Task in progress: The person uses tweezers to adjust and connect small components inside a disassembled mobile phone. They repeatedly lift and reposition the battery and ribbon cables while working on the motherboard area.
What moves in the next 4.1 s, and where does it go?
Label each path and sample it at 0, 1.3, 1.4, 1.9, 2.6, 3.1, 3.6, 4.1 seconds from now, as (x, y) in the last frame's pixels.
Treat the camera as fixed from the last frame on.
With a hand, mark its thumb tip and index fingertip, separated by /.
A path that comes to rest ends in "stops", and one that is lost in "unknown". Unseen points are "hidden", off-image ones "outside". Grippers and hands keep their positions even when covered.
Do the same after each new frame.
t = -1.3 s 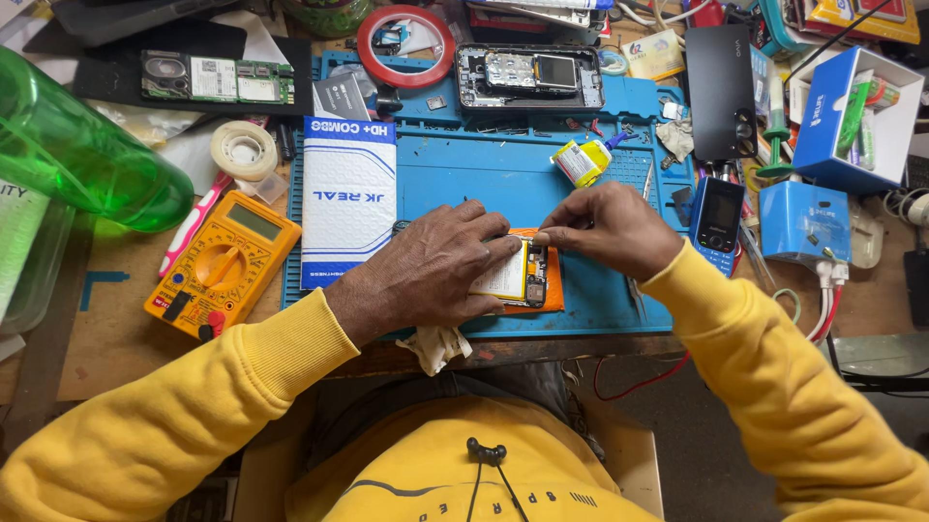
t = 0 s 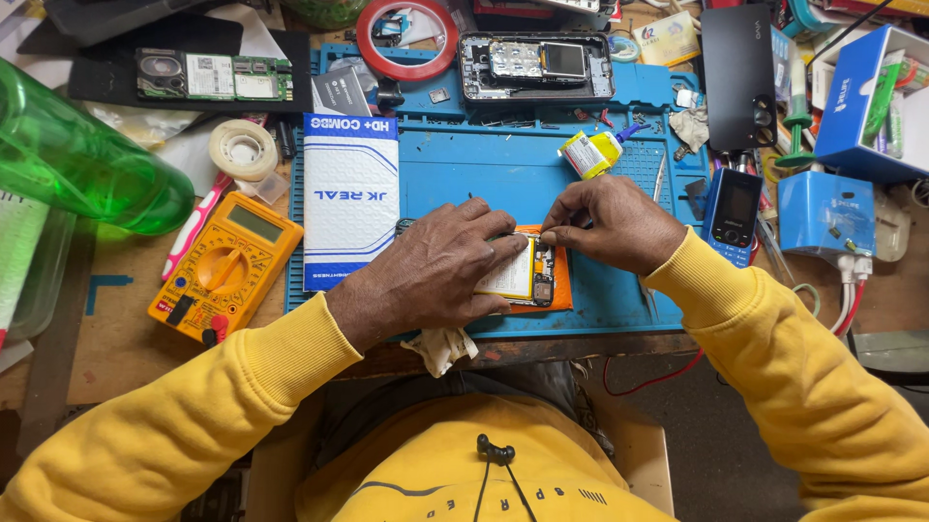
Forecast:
disassembled smartphone with yellow-edged battery: (489, 270) (488, 269) (491, 270) (501, 189) (468, 276) (450, 274) (452, 271) (449, 265)
left hand: (503, 311)/(519, 245) (503, 318)/(514, 247) (507, 314)/(532, 244) (523, 238)/(570, 169) (484, 318)/(531, 251) (467, 315)/(507, 253) (473, 314)/(513, 247) (497, 80)/(517, 11)
right hand: (547, 242)/(551, 233) (538, 238)/(544, 234) (540, 233)/(544, 228) (630, 185)/(622, 162) (603, 286)/(601, 255) (551, 286)/(557, 269) stops

